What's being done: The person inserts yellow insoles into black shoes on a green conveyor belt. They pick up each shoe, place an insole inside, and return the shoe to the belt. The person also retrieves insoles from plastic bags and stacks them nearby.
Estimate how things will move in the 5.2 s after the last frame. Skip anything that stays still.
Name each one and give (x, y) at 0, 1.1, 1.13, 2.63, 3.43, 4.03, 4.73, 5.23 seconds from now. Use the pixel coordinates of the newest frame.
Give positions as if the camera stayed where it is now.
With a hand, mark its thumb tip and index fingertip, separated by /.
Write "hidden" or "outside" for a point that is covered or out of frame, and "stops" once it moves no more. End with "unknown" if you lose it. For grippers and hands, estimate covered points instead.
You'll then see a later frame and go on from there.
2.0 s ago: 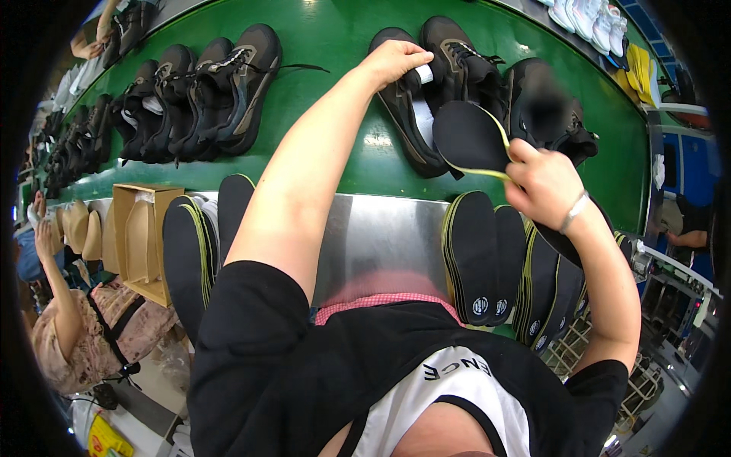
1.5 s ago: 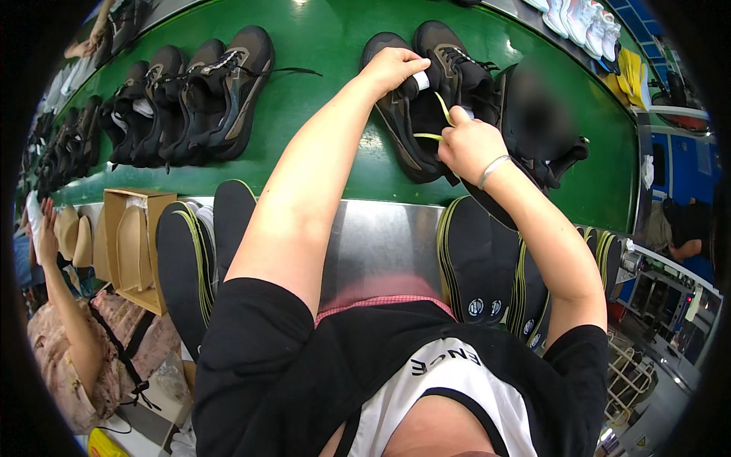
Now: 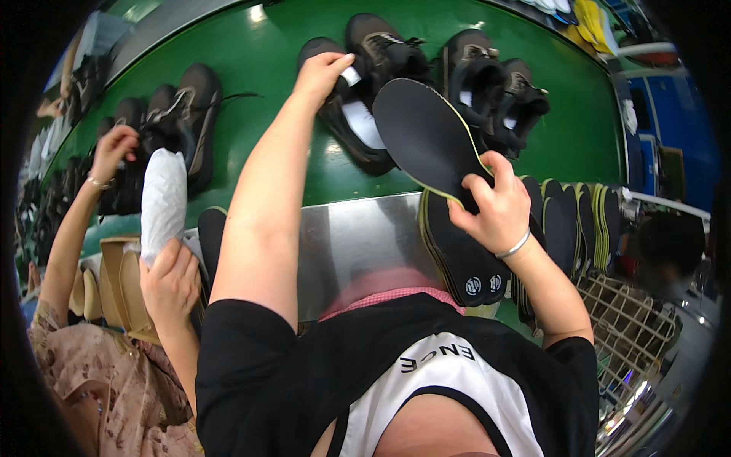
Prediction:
black and yellow insole: hidden (551, 238) (551, 239) (578, 283) (525, 322) (553, 232) hidden hidden
black shoe: (346, 109) (398, 98) (398, 98) hidden hidden hidden hidden hidden
black shoe: (386, 55) (422, 78) (433, 81) hidden hidden hidden hidden hidden
left hand: (352, 58)/(350, 60) (403, 81)/(394, 39) (417, 81)/(409, 40) (460, 281)/(458, 262) (582, 257)/(597, 241) (567, 247)/(577, 223) (569, 239)/(580, 222) (582, 277)/(590, 265)
right hand: (458, 204)/(472, 183) (533, 263)/(555, 248) (534, 264)/(557, 249) (550, 336)/(558, 309) (519, 329)/(521, 323) (544, 244)/(543, 246) (460, 320)/(460, 318) (492, 301)/(492, 302)

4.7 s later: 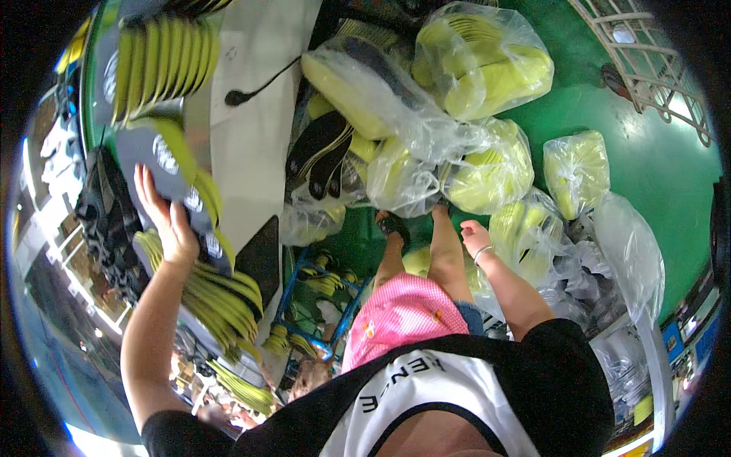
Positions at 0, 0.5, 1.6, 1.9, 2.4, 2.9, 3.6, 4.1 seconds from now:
large clear bag with a few insoles: (365, 91) (365, 91) (385, 91) (428, 108) (386, 143) (395, 160) (374, 124) (383, 118)
left hand: (175, 198)/(144, 168) (172, 289)/(143, 255) (429, 159)/(428, 148) (484, 170)/(483, 150) (325, 166)/(335, 165) (399, 152)/(394, 138) (345, 99)/(320, 70) (338, 110)/(310, 88)
right hand: (463, 228)/(461, 224) (456, 182)/(470, 171) (448, 157)/(451, 144) (471, 168)/(476, 154) (455, 169)/(481, 138) (406, 230)/(418, 181) (368, 134)/(361, 129) (368, 143)/(372, 126)

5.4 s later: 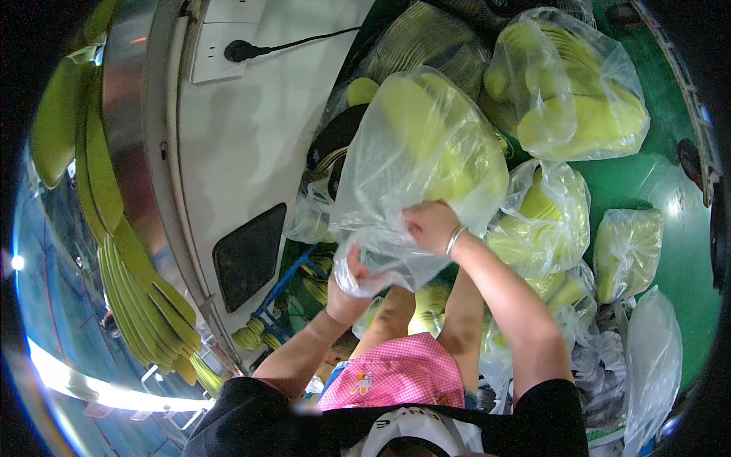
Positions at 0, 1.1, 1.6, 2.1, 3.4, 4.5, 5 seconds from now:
large clear bag with a few insoles: (417, 166) (421, 63) (430, 97) stops
clear handled bag of insoles: (440, 218) (440, 218) (440, 218) (440, 218) (478, 228) (440, 198) (447, 218)
left hand: (389, 279)/(372, 250) (325, 17)/(313, 10) (330, 83)/(332, 74) (332, 67)/(337, 54) (494, 287)/(500, 283) (417, 226)/(412, 205) (436, 257)/(434, 251)
right hand: (410, 227)/(410, 224) (520, 296)/(525, 289) (495, 290)/(498, 281) (464, 282)/(467, 273) (470, 294)/(472, 285) (366, 259)/(364, 251) (486, 371)/(504, 353)

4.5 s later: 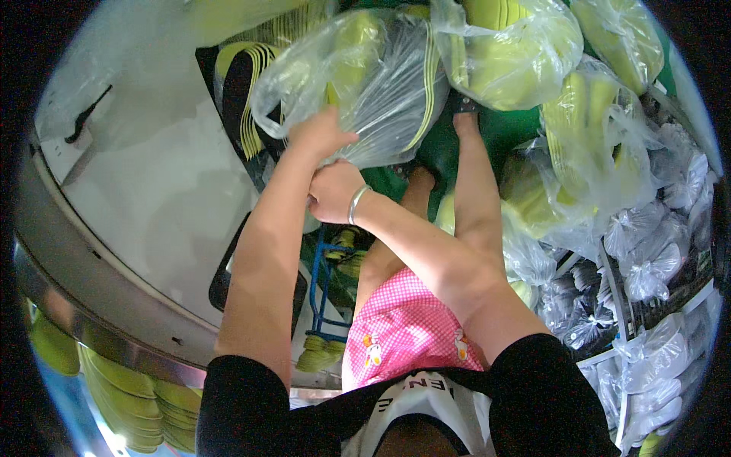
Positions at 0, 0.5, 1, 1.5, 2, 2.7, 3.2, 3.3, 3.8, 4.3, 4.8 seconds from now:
clear handled bag of insoles: (360, 86) (384, 99) (382, 110) stops
left hand: (352, 130)/(333, 115) (392, 145)/(388, 141) unknown
right hand: (315, 204)/(310, 198) (534, 267)/(548, 214) unknown

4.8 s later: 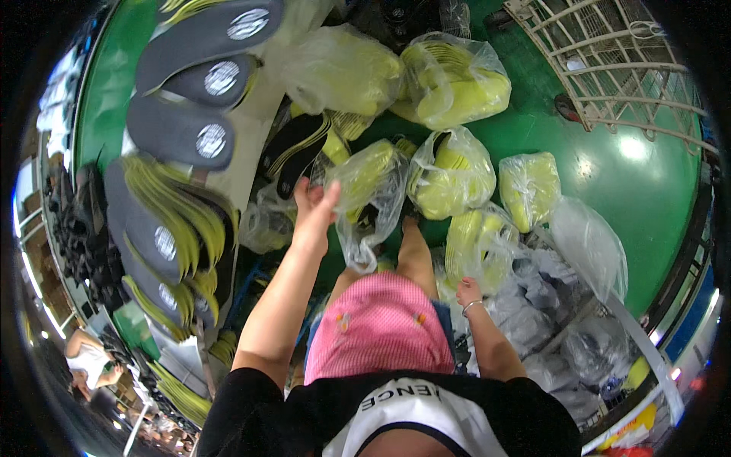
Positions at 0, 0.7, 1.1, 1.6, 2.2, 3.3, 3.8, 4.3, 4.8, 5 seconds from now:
large clear bag with a few insoles: (337, 71) (341, 79) (345, 172) (386, 200) (311, 113) (350, 55) (337, 53) stops
large clear bag full of yellow insoles: (453, 82) (453, 86) (453, 89) (449, 90) (452, 108) (445, 90) (436, 108) (449, 111) (450, 127) (450, 127)
left hand: (333, 182)/(306, 182) (300, 96)/(312, 83) (326, 192)/(339, 187) (358, 220)/(370, 215) (282, 98)/(285, 88) (349, 86)/(345, 55) (394, 92)/(392, 97) (398, 104)/(385, 99) (348, 226)/(322, 197) (340, 215)/(334, 216)
right hand: (458, 280)/(462, 276) (451, 93)/(481, 76) (481, 104)/(494, 98) (482, 109)/(488, 112) (490, 145)/(487, 138) (433, 115)/(430, 114) (455, 153)/(474, 142) (456, 228)/(457, 222) (386, 298)/(400, 293) (394, 307)/(411, 302)

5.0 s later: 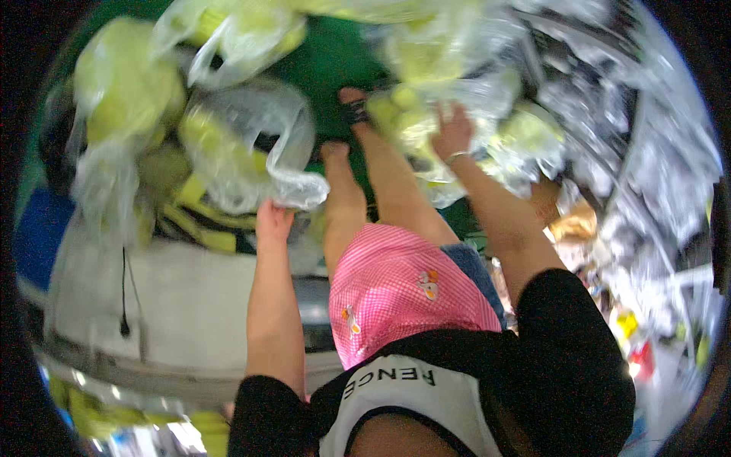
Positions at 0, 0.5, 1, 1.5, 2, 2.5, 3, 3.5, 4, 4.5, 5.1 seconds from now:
clear handled bag of insoles: (246, 143) (238, 146) (227, 161) (221, 172) (206, 176) (179, 197) (179, 197) (179, 197) (179, 197) (144, 238) (139, 221)
black and yellow insole: hidden hidden hidden hidden (250, 141) (266, 174) (274, 193) (265, 228) (218, 203) (179, 279) (174, 265)
black and yellow insole: hidden hidden hidden hidden hidden hidden hidden (317, 160) (314, 156) (254, 96) (248, 108)
left hand: (267, 194)/(274, 194) (293, 202)/(284, 201) (205, 194)/(188, 197) (230, 183)/(225, 180) (199, 189)/(198, 184) (262, 187)/(260, 159) (253, 196)/(254, 179) (238, 232)/(244, 214) (192, 213)/(196, 195) (133, 261)/(127, 240) (130, 252)/(125, 235)
right hand: (435, 136)/(438, 106) (284, 150)/(299, 127) (302, 125)/(295, 119) (251, 152)/(240, 132) (289, 141)/(271, 137) (252, 132)/(244, 133) (288, 170)/(284, 172) (307, 146)/(304, 141) (277, 143)/(297, 141) (223, 84)/(225, 71) (255, 146)/(250, 145)

